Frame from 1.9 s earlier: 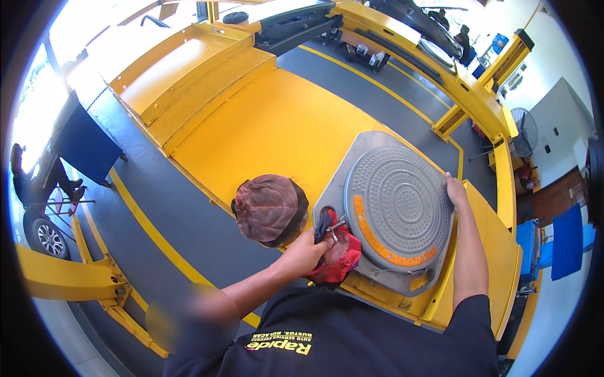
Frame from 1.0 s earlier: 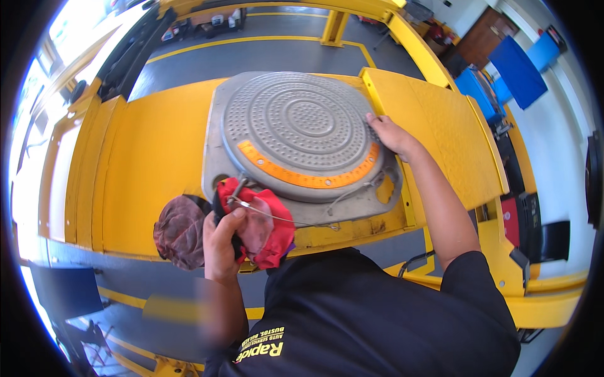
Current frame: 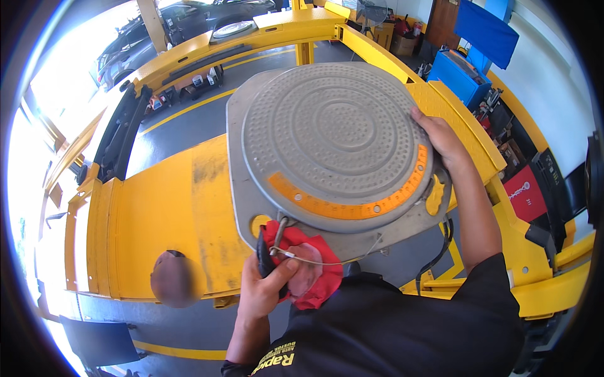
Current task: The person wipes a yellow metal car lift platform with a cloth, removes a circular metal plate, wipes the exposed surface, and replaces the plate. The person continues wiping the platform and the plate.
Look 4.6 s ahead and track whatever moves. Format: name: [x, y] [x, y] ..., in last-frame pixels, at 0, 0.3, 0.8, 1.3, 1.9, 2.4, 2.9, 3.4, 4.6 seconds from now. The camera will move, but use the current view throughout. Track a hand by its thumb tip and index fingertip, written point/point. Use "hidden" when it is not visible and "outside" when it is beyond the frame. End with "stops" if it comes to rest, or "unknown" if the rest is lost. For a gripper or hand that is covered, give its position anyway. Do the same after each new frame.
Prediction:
round gray metal turn plate with orange scale: [335, 146] [414, 148] [420, 150] [416, 155] [418, 153] [417, 155] [420, 138] [427, 148] [427, 148]
dirty brown rag: [173, 278] [173, 278] [173, 278] [173, 278] [173, 278] [173, 278] [173, 278] [173, 278] [231, 269]
red and black rag: [302, 265] [403, 240] [426, 230] [425, 230] [429, 229] [428, 231] [403, 270] [237, 375] [133, 277]
left hand: [294, 263]/[296, 256] [398, 231]/[395, 232] [426, 218]/[419, 222] [425, 218]/[417, 226] [427, 216]/[419, 224] [426, 223]/[416, 235] [398, 260]/[398, 267] outside/[235, 366] [141, 286]/[136, 276]
right hand: [413, 109]/[406, 127] [474, 119]/[465, 125] [469, 125]/[460, 128] [463, 129]/[455, 133] [461, 129]/[459, 131] [463, 130]/[460, 133] [461, 127]/[460, 128] [277, 188]/[279, 166] [217, 285]/[217, 259]

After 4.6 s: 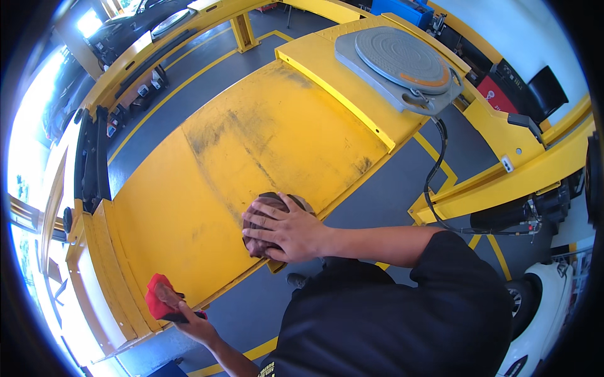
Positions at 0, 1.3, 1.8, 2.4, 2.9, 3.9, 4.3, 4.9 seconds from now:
dirty brown rag: [272, 222] [197, 87] [220, 142] [224, 139] [224, 147] [285, 218] [303, 200] [247, 137]
red and black rag: [165, 298] [179, 286] [188, 295] [188, 299] [186, 301] [179, 296] [181, 292] [182, 308]
left hand: [179, 303]/[167, 297] [188, 294]/[169, 282] [193, 298]/[177, 289] [193, 302]/[177, 294] [192, 302]/[177, 296] [179, 301]/[173, 293] [182, 299]/[176, 291] [184, 308]/[174, 302]
right hand: [263, 250]/[250, 223] [190, 75]/[199, 78] [221, 143]/[211, 126] [222, 138]/[211, 120] [222, 145]/[211, 128] [284, 221]/[277, 200] [302, 196]/[296, 176] [243, 135]/[233, 118]

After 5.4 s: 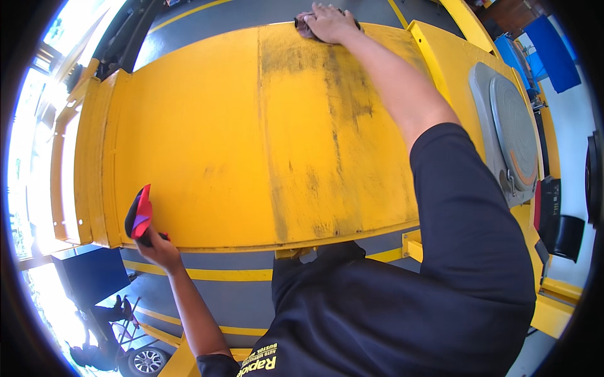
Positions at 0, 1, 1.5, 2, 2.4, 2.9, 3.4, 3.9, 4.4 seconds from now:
dirty brown rag: [316, 26] [349, 89] [327, 28] [367, 200] [356, 48] [361, 62] [416, 192] [397, 43] [400, 0]
red and black rag: [141, 215] [145, 216] [145, 212] [147, 205] [138, 235] [137, 205] [144, 192] [144, 224] [145, 215]
left hand: [145, 222]/[141, 216] [150, 224]/[146, 217] [149, 220]/[143, 214] [148, 216]/[144, 208] [158, 224]/[142, 215] [142, 215]/[136, 207] [148, 204]/[140, 197] [148, 232]/[145, 225] [147, 224]/[143, 218]
right hand: [307, 19]/[313, 4] [342, 89]/[342, 59] [320, 25]/[327, 9] [364, 202]/[369, 163] [347, 41]/[352, 21] [354, 59]/[361, 38] [414, 189]/[423, 160] [391, 36]/[393, 35] outside

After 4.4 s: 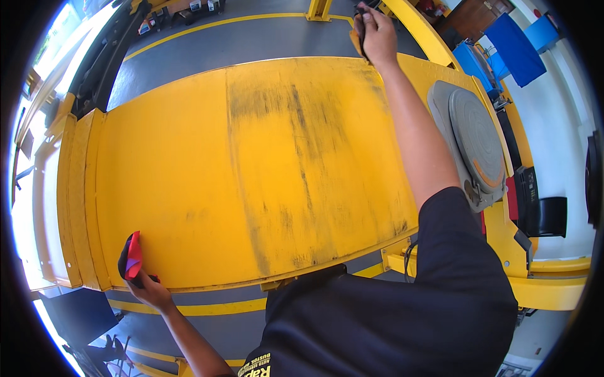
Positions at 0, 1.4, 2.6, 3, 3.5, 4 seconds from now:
dirty brown rag: [361, 33] [313, 85] [307, 103] [330, 64] [364, 83] [315, 50]
red and black rag: [131, 257] [141, 260] [142, 264] [132, 257] [135, 262] [133, 251]
left hand: [135, 266]/[130, 260] [146, 271]/[135, 259] [144, 273]/[136, 264] [134, 266]/[129, 258] [138, 271]/[133, 265] [136, 261]/[130, 255]
right hand: [363, 17]/[356, 10] [309, 66]/[309, 52] [296, 81]/[296, 74] [324, 49]/[327, 43] [359, 73]/[361, 64] [320, 19]/[326, 13]

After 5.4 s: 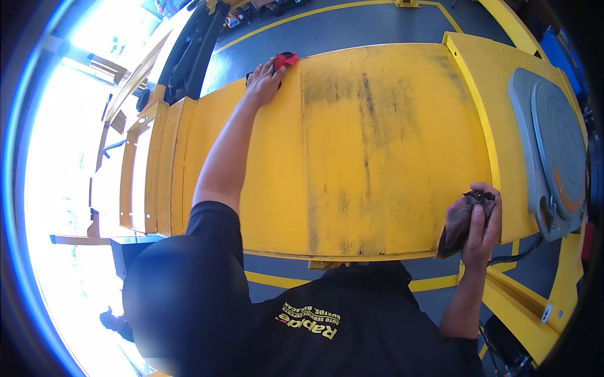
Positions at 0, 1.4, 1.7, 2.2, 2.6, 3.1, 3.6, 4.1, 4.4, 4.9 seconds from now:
dirty brown rag: [462, 221] [506, 252] [527, 245] [409, 282] [423, 275] [373, 191] [363, 87] [348, 67] [349, 124] [373, 198]
red and black rag: [279, 64] [438, 73] [445, 273] [224, 230] [203, 255] [210, 263] [216, 260] [213, 265] [223, 256] [214, 254]
left hand: [284, 73]/[276, 61] [450, 98]/[449, 72] [440, 288]/[454, 274] [193, 232]/[210, 218] [180, 258]/[192, 244] [195, 269]/[206, 255] [198, 265]/[212, 253] [193, 268]/[207, 257] [198, 252]/[218, 243] [191, 255]/[210, 236]
right hand: [484, 207]/[480, 192] [531, 233]/[515, 230] [548, 216]/[542, 211] [460, 246]/[434, 235] [493, 258]/[461, 206] [372, 181]/[390, 148] [355, 84]/[366, 60] [333, 65]/[342, 50] [333, 124]/[352, 95] [356, 194]/[374, 159]

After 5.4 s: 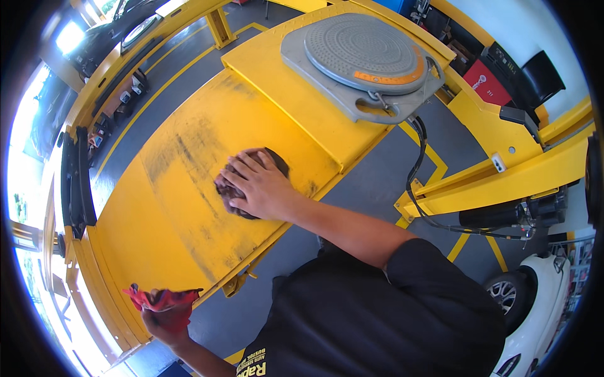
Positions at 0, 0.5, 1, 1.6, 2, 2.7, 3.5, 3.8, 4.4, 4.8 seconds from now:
round gray metal turn plate with orange scale: [363, 59] [363, 59] [363, 59] [363, 59] [363, 59] [363, 59] [368, 55] [366, 57] [365, 39] [342, 60]
dirty brown rag: [249, 183] [279, 175] [300, 171] [269, 187] [228, 30] [244, 65] stops
red and black rag: [164, 306] [173, 238] [224, 172] [204, 83] [203, 143] [293, 108] [317, 119] [321, 123] [325, 109] [312, 174]
left hand: [141, 308]/[148, 290] [152, 211]/[171, 209] [223, 122]/[229, 146] [188, 39]/[199, 53] [177, 109]/[192, 117] [297, 72]/[296, 89] [326, 88]/[303, 106] [327, 89]/[308, 106] [312, 83]/[329, 88] [300, 135]/[304, 122]
right hand: [231, 201]/[226, 167] [259, 192]/[257, 158] [359, 153]/[338, 137] [277, 183]/[273, 178] [231, 30]/[233, 25] [427, 51]/[429, 53] [428, 56]/[427, 63] [432, 59]/[428, 66] [445, 29]/[444, 20] [475, 37]/[476, 31]

